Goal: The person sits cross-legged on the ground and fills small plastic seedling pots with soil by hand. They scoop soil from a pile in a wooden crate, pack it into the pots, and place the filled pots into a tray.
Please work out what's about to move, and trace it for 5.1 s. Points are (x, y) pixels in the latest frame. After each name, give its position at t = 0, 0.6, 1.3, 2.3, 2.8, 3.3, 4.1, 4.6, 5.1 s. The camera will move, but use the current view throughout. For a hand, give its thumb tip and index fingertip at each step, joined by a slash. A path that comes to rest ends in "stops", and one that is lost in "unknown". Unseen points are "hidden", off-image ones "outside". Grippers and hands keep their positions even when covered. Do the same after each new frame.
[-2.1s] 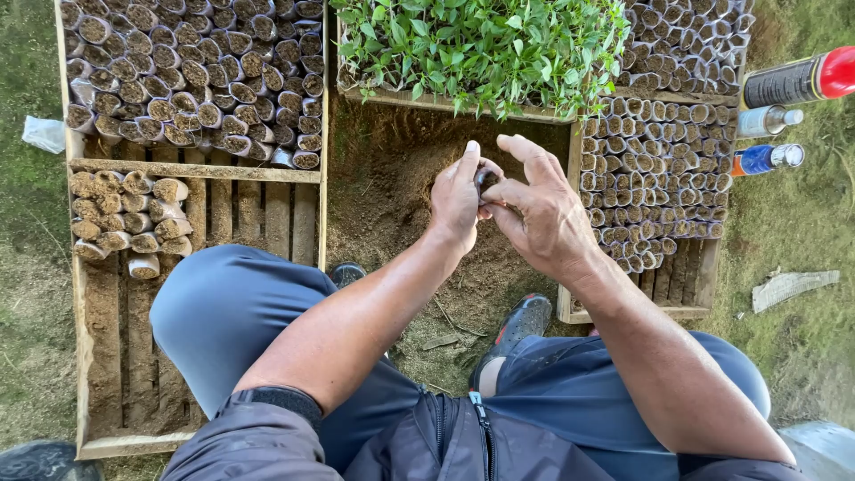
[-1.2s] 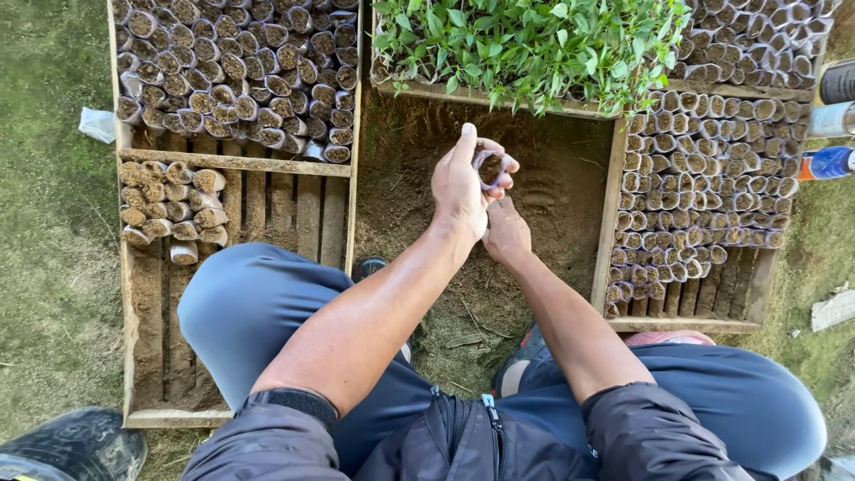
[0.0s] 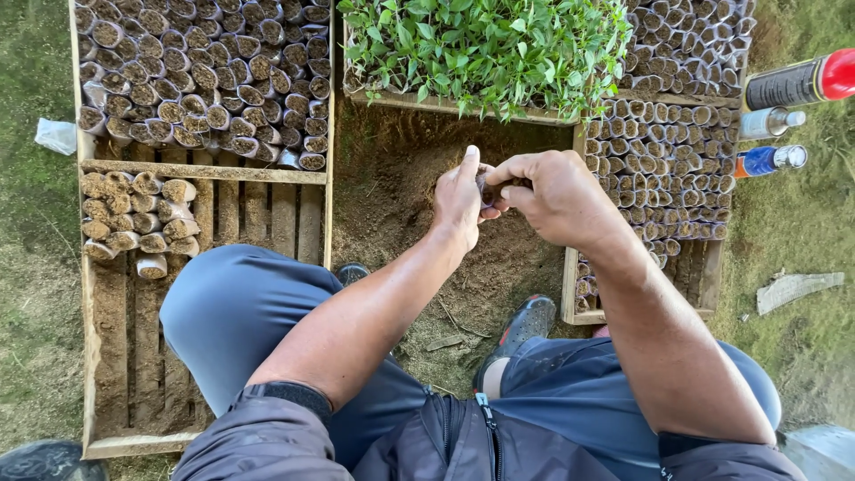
small plastic seedling pot with soil: (485, 191) (486, 189) (489, 189) (490, 185) (489, 183) (493, 183) (491, 186) (484, 177) (455, 164)
left hand: (469, 149)/(491, 176) (466, 145)/(493, 173) (476, 144)/(503, 170) (477, 144)/(509, 167) (476, 145)/(510, 170) (477, 143)/(508, 165) (472, 143)/(503, 172) (465, 140)/(495, 162) (435, 136)/(461, 150)
right hand: (512, 196)/(487, 188) (510, 195)/(487, 185) (503, 188)/(508, 193) (504, 198)/(502, 190) (501, 206)/(495, 184) (501, 189)/(510, 185) (486, 209)/(500, 168) (508, 172)/(513, 157) (471, 249)/(482, 241)

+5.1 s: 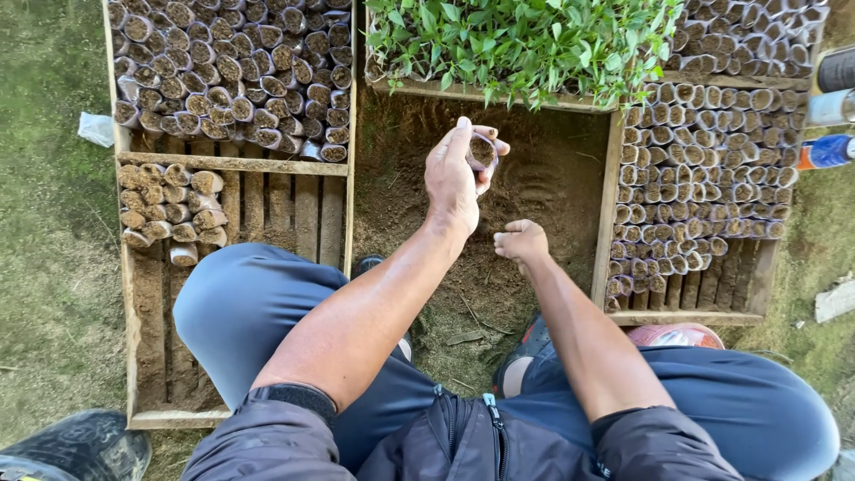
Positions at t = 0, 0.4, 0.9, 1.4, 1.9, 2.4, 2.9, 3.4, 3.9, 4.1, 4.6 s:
small plastic seedling pot with soil: (481, 151) (485, 157) (501, 163) (522, 177) (521, 175) (517, 169) (520, 157) (517, 164) (516, 167) (518, 163) (513, 168)
left hand: (460, 121)/(489, 136) (467, 127)/(493, 140) (482, 131)/(511, 148) (512, 145)/(533, 163) (512, 147)/(532, 164) (502, 131)/(531, 156) (505, 127)/(525, 147) (476, 120)/(520, 153) (479, 118)/(523, 149) stops
right hand: (499, 237)/(512, 229) (475, 223)/(476, 215) (532, 179)/(527, 167) (549, 180)/(537, 172) (557, 184)/(529, 173) (557, 176)/(525, 172) (532, 172)/(533, 180) (525, 176)/(536, 174) (515, 191)/(531, 175) (520, 178)/(538, 182) (511, 184)/(531, 175)

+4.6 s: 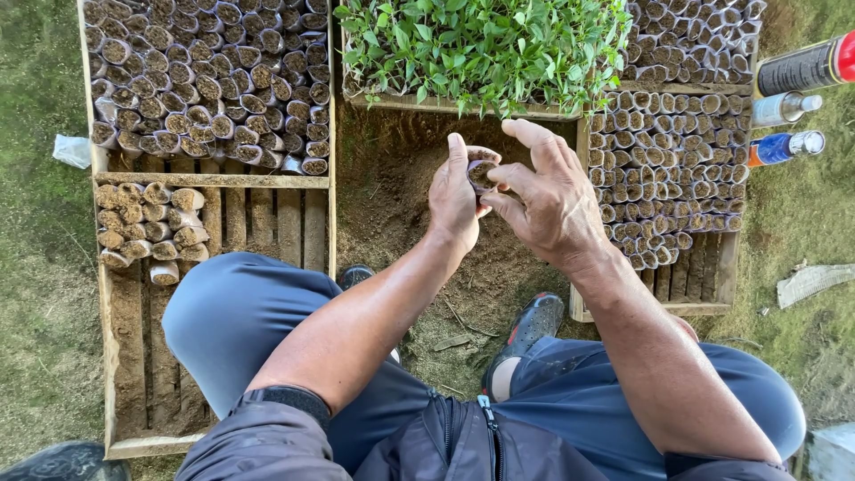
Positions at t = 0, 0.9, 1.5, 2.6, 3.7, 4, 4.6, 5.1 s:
small plastic seedling pot with soil: (482, 178) (455, 163) (467, 174) (490, 185) (476, 177) (467, 178) (445, 168) (450, 169)
left hand: (451, 135)/(490, 157) (426, 135)/(460, 150) (442, 137)/(470, 153) (478, 144)/(500, 165) (458, 139)/(488, 157) (437, 138)/(471, 167) (416, 134)/(450, 153) (425, 134)/(454, 152)
right hand: (479, 190)/(497, 181) (464, 241)/(473, 233) (462, 230)/(459, 225) (526, 180)/(498, 193) (498, 184)/(492, 180) (500, 168)/(496, 174) (467, 218)/(472, 203) (459, 226)/(458, 220)

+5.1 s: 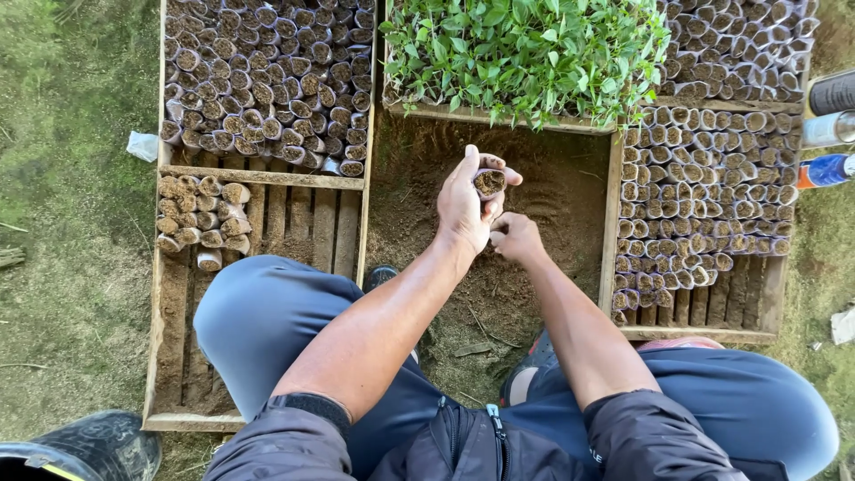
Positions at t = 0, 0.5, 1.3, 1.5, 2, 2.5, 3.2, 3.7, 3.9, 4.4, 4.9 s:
small plastic seedling pot with soil: (489, 182) (508, 189) (523, 189) (527, 191) (534, 196) (560, 215) (670, 231) (682, 297) (666, 297) (659, 298) (653, 297)
left hand: (467, 146)/(494, 165) (485, 152)/(508, 172) (503, 163)/(522, 157) (503, 165)/(523, 154) (515, 166)/(538, 159) (536, 172)/(559, 177) (532, 174)/(507, 183) (533, 178)/(506, 185) (536, 180)/(510, 186) (534, 182)/(511, 189) (538, 186)/(516, 195)
right hand: (494, 237)/(492, 231) (567, 183)/(555, 169) (528, 209)/(545, 173) (520, 203)/(535, 182) (514, 208)/(537, 176) (531, 222)/(544, 194) (635, 227)/(651, 211) (663, 301)/(667, 288) (647, 307)/(652, 293) (651, 304)/(657, 288) (656, 298)/(646, 290)

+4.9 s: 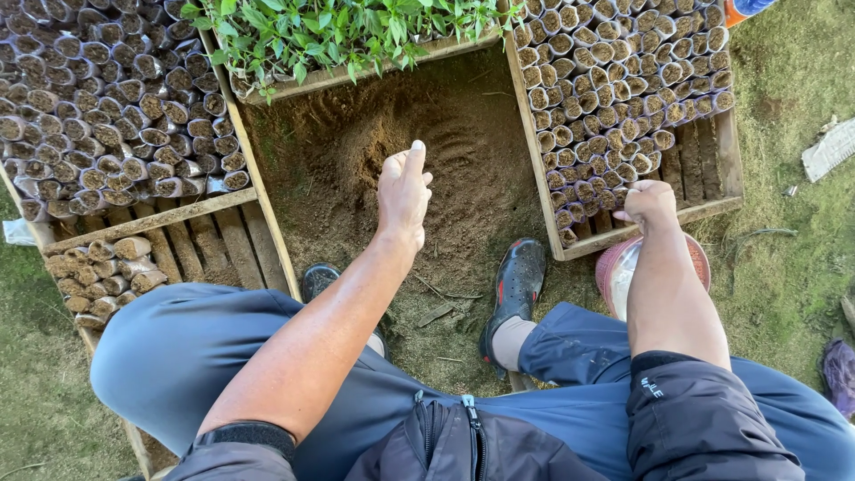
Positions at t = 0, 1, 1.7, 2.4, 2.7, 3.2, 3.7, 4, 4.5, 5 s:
empty clear plastic seedling sleeve: hidden hidden hidden hidden hidden hidden (666, 254) (636, 219) (514, 188) (443, 181)
left hand: (421, 143)/(416, 156) (425, 147)/(420, 158) (430, 150)/(423, 160) (431, 151)/(424, 160) (429, 155)/(422, 163) (436, 151)/(444, 164) (446, 162)/(445, 165) (486, 189)/(485, 191) (498, 197)/(498, 192) (447, 188)/(446, 188)
right hand: (635, 196)/(623, 191) (631, 196)/(631, 190) (629, 192)/(628, 190) (639, 202)/(637, 188) (643, 200)/(642, 192) (663, 264)/(661, 259) (670, 262)/(669, 259) (643, 220)/(637, 217) (515, 188)/(514, 184) (458, 174)/(448, 167)

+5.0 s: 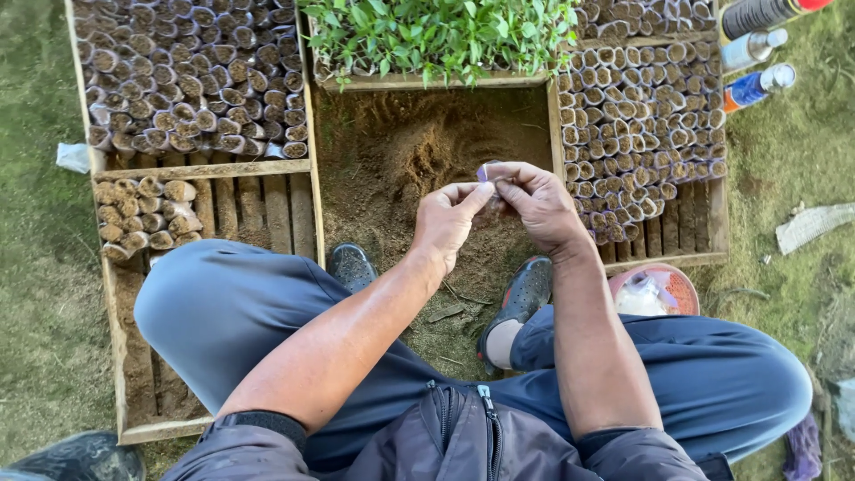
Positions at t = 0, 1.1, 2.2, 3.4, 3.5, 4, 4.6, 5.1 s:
empty clear plastic seedling sleeve: (486, 182) (444, 190) (447, 194) (440, 188) (443, 188) (454, 174) (453, 174) (443, 173)
left hand: (494, 186)/(486, 189) (446, 176)/(436, 187) (442, 190)/(441, 190) (437, 184)/(441, 167) (439, 185)/(441, 168) (426, 162)/(444, 165) (445, 167)/(457, 162) (433, 159)/(446, 167)
right hand: (500, 179)/(492, 172) (446, 187)/(451, 179) (451, 199)/(447, 186) (451, 203)/(444, 194) (448, 210)/(449, 203) (452, 179)/(456, 185) (449, 181)/(453, 186) (441, 184)/(444, 180)

